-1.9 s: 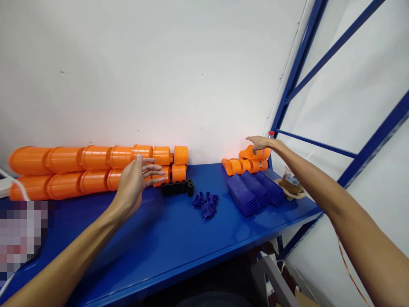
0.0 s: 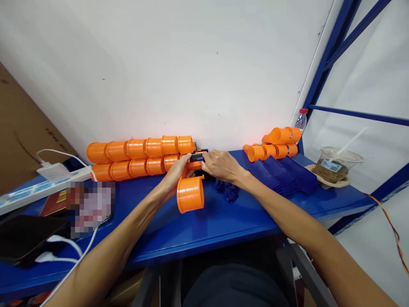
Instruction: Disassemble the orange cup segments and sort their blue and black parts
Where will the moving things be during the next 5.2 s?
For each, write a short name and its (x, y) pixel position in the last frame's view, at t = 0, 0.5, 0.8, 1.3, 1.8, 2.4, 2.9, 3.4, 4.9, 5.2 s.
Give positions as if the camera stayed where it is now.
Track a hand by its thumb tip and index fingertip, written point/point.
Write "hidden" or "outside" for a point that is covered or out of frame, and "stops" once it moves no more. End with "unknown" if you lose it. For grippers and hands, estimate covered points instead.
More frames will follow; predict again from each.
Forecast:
orange cup segment: (190, 191) (182, 182) (185, 185) (189, 190) (184, 174) (180, 173) (180, 173) (188, 172) (267, 137) (267, 137)
black strip: (197, 158) (186, 150) (188, 153) (196, 156) (210, 147) (209, 163) hidden hidden hidden hidden
left hand: (194, 154)/(198, 157) (180, 147)/(186, 149) (181, 149)/(186, 151) (193, 151)/(197, 154) (168, 139)/(181, 143) (160, 137)/(170, 147) (161, 135)/(173, 146) (167, 140)/(181, 148) (163, 138)/(171, 148) (163, 140)/(169, 148)
right hand: (199, 163)/(202, 161) (227, 167)/(234, 167) (228, 176)/(230, 177) (203, 159)/(205, 158) (213, 147)/(216, 147) (207, 174)/(207, 173) (209, 169)/(205, 167) (200, 178)/(178, 167) (227, 139)/(220, 126) (190, 153)/(185, 137)

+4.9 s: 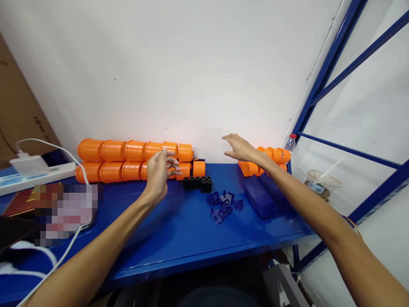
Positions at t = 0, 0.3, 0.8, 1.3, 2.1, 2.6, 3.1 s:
orange cup segment: (185, 153) (186, 151) (190, 156) (188, 190) (189, 204) (164, 190) (179, 186)
left hand: (169, 144)/(174, 154) (168, 146)/(172, 155) (168, 146)/(175, 154) (187, 154)/(188, 163) (197, 162)/(192, 176) (174, 148)/(180, 149) (175, 147)/(179, 157)
right hand: (226, 152)/(221, 140) (188, 161)/(185, 145) (201, 161)/(185, 148) (186, 180)/(190, 174) (198, 172)/(202, 171) (215, 161)/(214, 166) (228, 193)/(232, 194)

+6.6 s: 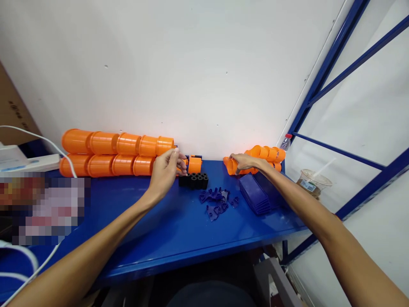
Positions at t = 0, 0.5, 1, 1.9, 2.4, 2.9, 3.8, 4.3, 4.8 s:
orange cup segment: (195, 165) (195, 165) (195, 165) (195, 165) (194, 165) (184, 177) (165, 190) (179, 184) (182, 192)
pile of blue scraps: (217, 202) (217, 202) (216, 204) (231, 203) (226, 204) stops
left hand: (182, 147)/(184, 159) (190, 158)/(188, 167) unknown
right hand: (237, 174)/(231, 163) (239, 170)/(233, 163) (215, 192)/(210, 187) (225, 178)/(219, 181) (200, 171)/(196, 164) (192, 188)/(176, 168) (207, 159)/(204, 161) (220, 189)/(227, 190) (211, 172)/(211, 175)

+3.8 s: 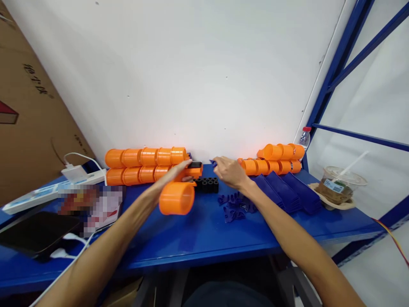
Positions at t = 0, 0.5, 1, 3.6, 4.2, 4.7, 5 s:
orange cup segment: (177, 196) (189, 190) (191, 198) (183, 183) (255, 150) (256, 153) (256, 153)
left hand: (195, 160)/(194, 167) (186, 155)/(192, 161) (192, 160)/(194, 171) (169, 151)/(182, 159) (170, 151)/(181, 158) (167, 152)/(177, 157) (150, 149)/(159, 153)
right hand: (215, 164)/(213, 166) (230, 193)/(237, 194) (219, 177)/(220, 179) (196, 186)/(177, 176) (265, 155)/(260, 145) (266, 156)/(259, 149) (239, 152)/(234, 140)

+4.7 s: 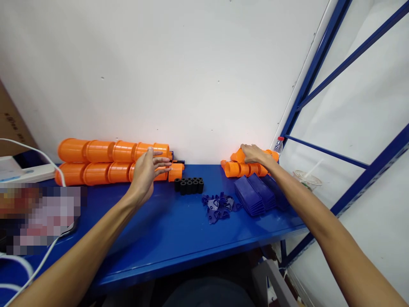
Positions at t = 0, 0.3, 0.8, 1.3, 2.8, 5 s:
orange cup segment: (162, 151) (162, 151) (158, 151) (167, 172) (168, 195) hidden
left hand: (150, 146)/(161, 154) (130, 141)/(142, 147) (122, 141)/(132, 145) (162, 145)/(168, 156) (172, 155)/(174, 160) unknown
right hand: (248, 159)/(242, 152) (225, 153)/(220, 142) (163, 161)/(160, 146) (175, 182)/(158, 159) (224, 196)/(231, 193) (176, 184)/(174, 181)

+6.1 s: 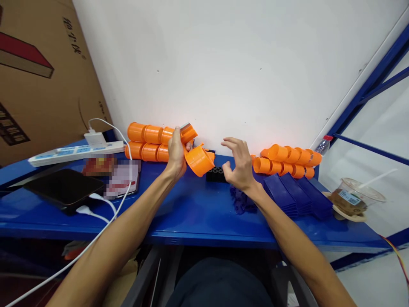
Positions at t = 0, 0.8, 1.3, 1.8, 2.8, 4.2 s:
orange cup segment: (199, 159) (247, 154) (247, 163) (254, 164) stops
orange cup segment: hidden (208, 160) (208, 160) (208, 160) (203, 169) (204, 171)
left hand: (178, 122)/(184, 139) (187, 126)/(195, 137) (187, 127)/(195, 138) (179, 123)/(188, 134) (208, 138)/(209, 146) (210, 140)/(211, 148)
right hand: (225, 163)/(212, 146) (252, 163)/(246, 151) (251, 172)/(248, 160) (228, 155)/(225, 142) (203, 178)/(194, 160) (229, 152)/(227, 152)

